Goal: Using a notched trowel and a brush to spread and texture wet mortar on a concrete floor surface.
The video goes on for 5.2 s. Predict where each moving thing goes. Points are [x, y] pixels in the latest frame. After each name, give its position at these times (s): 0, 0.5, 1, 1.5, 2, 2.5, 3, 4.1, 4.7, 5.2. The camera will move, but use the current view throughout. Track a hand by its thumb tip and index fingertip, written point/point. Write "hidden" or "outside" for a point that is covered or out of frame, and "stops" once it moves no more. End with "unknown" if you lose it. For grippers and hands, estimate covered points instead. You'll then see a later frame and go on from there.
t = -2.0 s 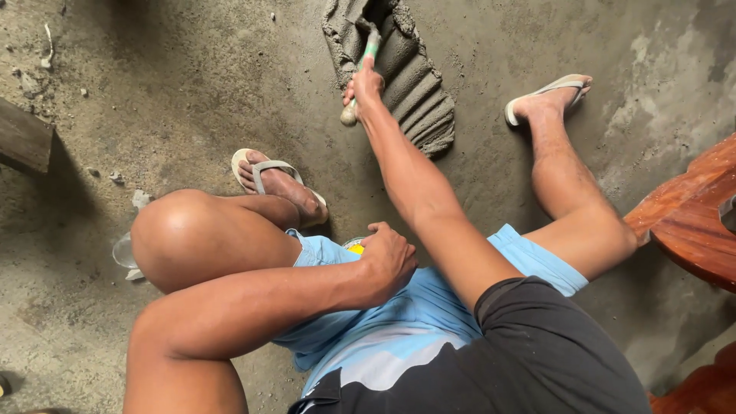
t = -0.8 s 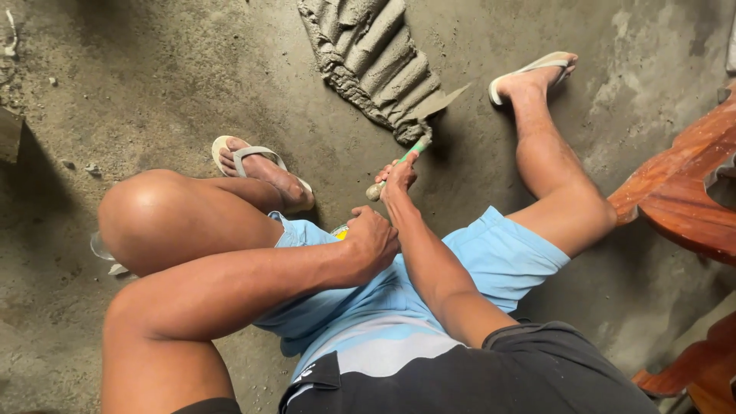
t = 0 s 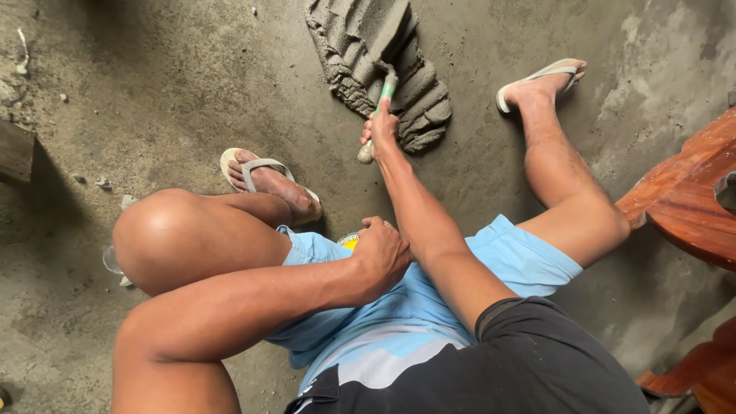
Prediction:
green-handled pointed trowel: [390, 83] [412, 139] [419, 160] [344, 96] [373, 142] [409, 169] [424, 172] [388, 142] [421, 172] [430, 184]
right hand: [388, 99]/[371, 118] [412, 151]/[395, 167] [417, 168]/[395, 180] [343, 114]/[328, 136] [372, 159]/[356, 179] [406, 179]/[383, 195] [423, 182]/[398, 194] [384, 155]/[364, 176] [418, 181]/[394, 195] [427, 190]/[401, 198]

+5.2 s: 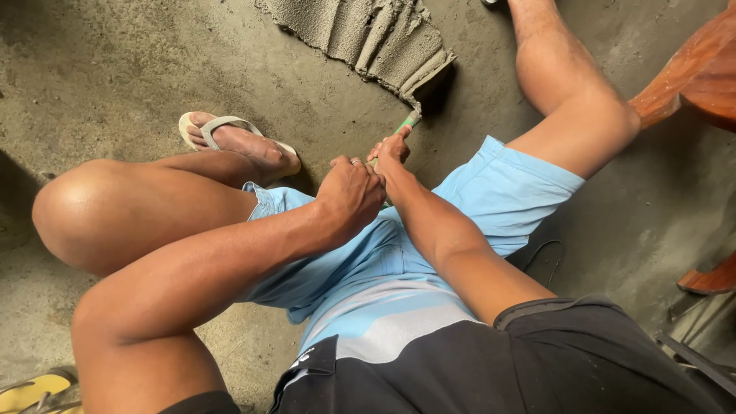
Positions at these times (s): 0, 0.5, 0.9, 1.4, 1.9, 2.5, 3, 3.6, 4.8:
green-handled pointed trowel: [413, 117] [430, 109] [426, 131] [388, 77] [402, 76] [372, 71] [381, 114] [328, 29] [365, 47]
left hand: [368, 190]/[362, 183] [366, 190]/[362, 178] [361, 191]/[362, 173] [366, 197]/[372, 175] [373, 205]/[369, 199] [351, 225]/[346, 200] [306, 122]/[301, 88] [315, 139]/[315, 111] [298, 142]/[294, 97]
right hand: [411, 125]/[385, 140] [422, 118]/[398, 135] [409, 146]/[413, 153] [367, 104]/[379, 100] [387, 117]/[398, 101] [359, 105]/[367, 98] [352, 133]/[367, 134] [305, 62]/[316, 55] [349, 83]/[359, 72]

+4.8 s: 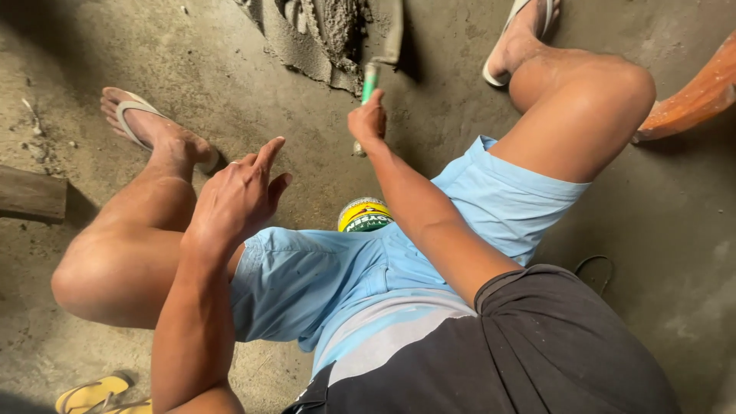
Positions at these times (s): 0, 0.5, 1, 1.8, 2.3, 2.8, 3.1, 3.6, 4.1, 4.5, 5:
green-handled pointed trowel: [371, 74] [366, 103] [376, 115] [361, 75] [380, 53] [401, 66] [390, 39] [244, 67] outside [280, 14] [268, 61]
left hand: [286, 180]/[280, 140] [282, 179]/[281, 144] [282, 178]/[281, 144] [284, 171]/[283, 139] [272, 169]/[279, 143] [280, 170]/[280, 149] [287, 171]/[285, 150] [363, 178]/[360, 181] [302, 130]/[313, 108] [324, 149]/[343, 152] [344, 176]/[359, 179]
right hand: [360, 109]/[370, 97] [355, 137]/[363, 127] [362, 147]/[371, 138] [354, 115]/[361, 102] [376, 89]/[387, 88] [391, 101]/[403, 100] [370, 79]/[376, 91] [245, 100]/[261, 111] [223, 22]/[235, 29] [267, 33]/[266, 48] [264, 82]/[276, 103]

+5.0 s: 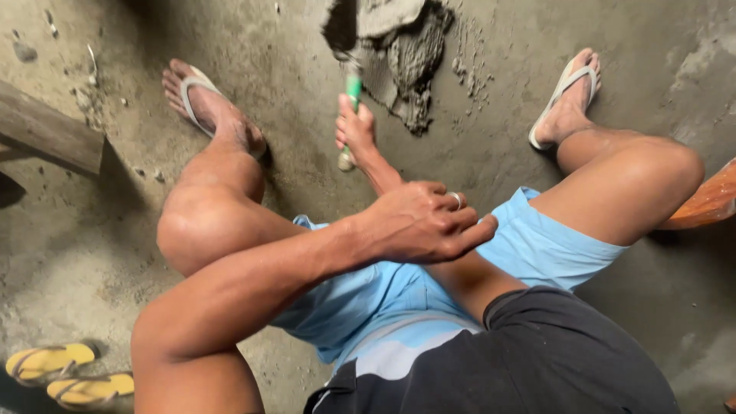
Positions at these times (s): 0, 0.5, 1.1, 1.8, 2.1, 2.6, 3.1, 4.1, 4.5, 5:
green-handled pointed trowel: [353, 75] [331, 62] [383, 102] [370, 98] [381, 105] [328, 24] [391, 31] [501, 118] [444, 118] [457, 101]
left hand: [474, 215]/[482, 220] [462, 212]/[469, 202] [448, 236]/[447, 243] [437, 229]/[434, 232] [437, 221]/[430, 226] [427, 178]/[436, 155] [433, 180]/[446, 160] [410, 232]/[415, 231] stops
right hand: [343, 93]/[345, 114] [315, 83]/[313, 96] [393, 112]/[372, 140] [372, 110]/[364, 133] [395, 120]/[364, 147] [315, 15]/[315, 32] [372, 29]/[365, 41] [484, 147]/[498, 136] [442, 152]/[448, 142] [458, 136]/[462, 124]

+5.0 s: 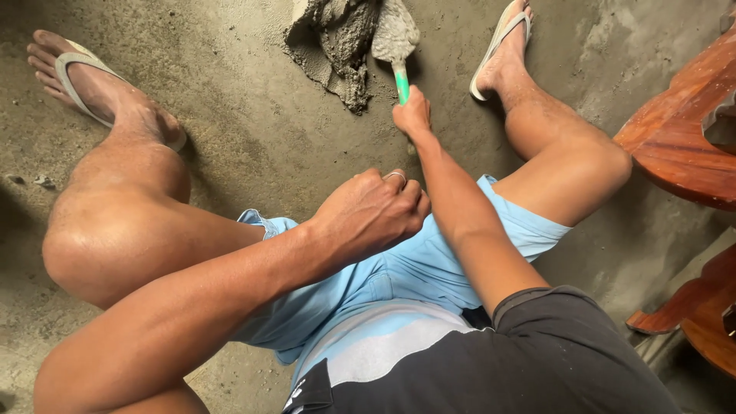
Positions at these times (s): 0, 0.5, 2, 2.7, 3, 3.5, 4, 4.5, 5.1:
green-handled pointed trowel: [399, 70] [379, 101] [394, 106] [411, 104] [406, 99] [375, 58] [382, 64] [365, 64] [298, 76]
right hand: [403, 106]/[406, 94] [381, 135]/[384, 128] [387, 139]/[391, 133] [421, 114]/[435, 112] [430, 110]/[431, 109] [380, 84]/[392, 89] [367, 86]/[383, 103] [346, 93]/[357, 106] [290, 110]/[299, 110]

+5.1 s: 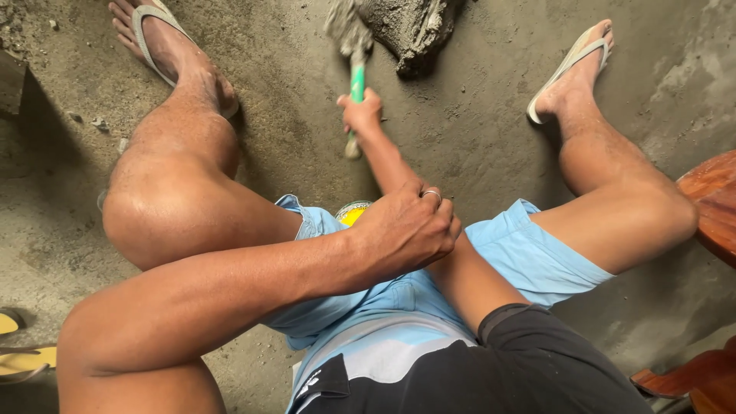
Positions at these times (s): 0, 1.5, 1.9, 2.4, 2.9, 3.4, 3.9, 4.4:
green-handled pointed trowel: [358, 67] [459, 48] [388, 115] [424, 65] [457, 62] [447, 86] [435, 32] [449, 126]
left hand: [434, 226]/[430, 220] [430, 238]/[422, 234] [427, 229]/[432, 223] [427, 232]/[428, 227] [431, 232]/[424, 225] [435, 230]/[427, 223] [443, 229]/[435, 225] [428, 228]/[427, 213]
right hand: [341, 99]/[350, 101] [473, 62]/[440, 87] [399, 122]/[380, 148] [433, 73]/[412, 96] [464, 66]/[445, 81] [459, 97]/[435, 124] [451, 69]/[457, 72] [468, 170]/[480, 157]

